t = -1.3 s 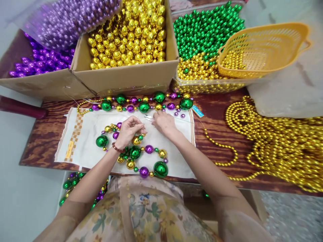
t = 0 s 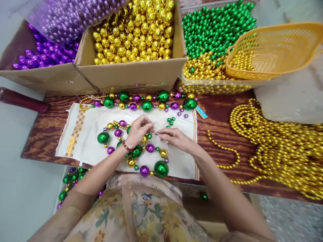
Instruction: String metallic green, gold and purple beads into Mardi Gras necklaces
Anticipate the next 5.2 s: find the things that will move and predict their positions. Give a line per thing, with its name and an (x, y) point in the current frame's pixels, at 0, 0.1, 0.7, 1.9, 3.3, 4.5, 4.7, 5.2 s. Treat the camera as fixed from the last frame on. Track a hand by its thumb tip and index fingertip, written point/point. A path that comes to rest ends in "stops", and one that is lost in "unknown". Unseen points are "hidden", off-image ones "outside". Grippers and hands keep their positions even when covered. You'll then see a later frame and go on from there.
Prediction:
small pink-handled scissors: (159, 133) (159, 133) (164, 135) (203, 121) stops
blue lighter: (202, 112) (202, 112) (202, 112) (203, 110) (168, 122) (163, 128) stops
left hand: (156, 123)/(150, 125) (156, 124)/(151, 126) (157, 126)/(152, 127) (223, 200)/(222, 204) (149, 131)/(151, 126) (149, 133)/(147, 128) stops
right hand: (158, 136)/(154, 137) (158, 136)/(154, 137) (168, 135)/(163, 135) (206, 110)/(205, 111) (162, 126)/(162, 127) (158, 123)/(158, 137) stops

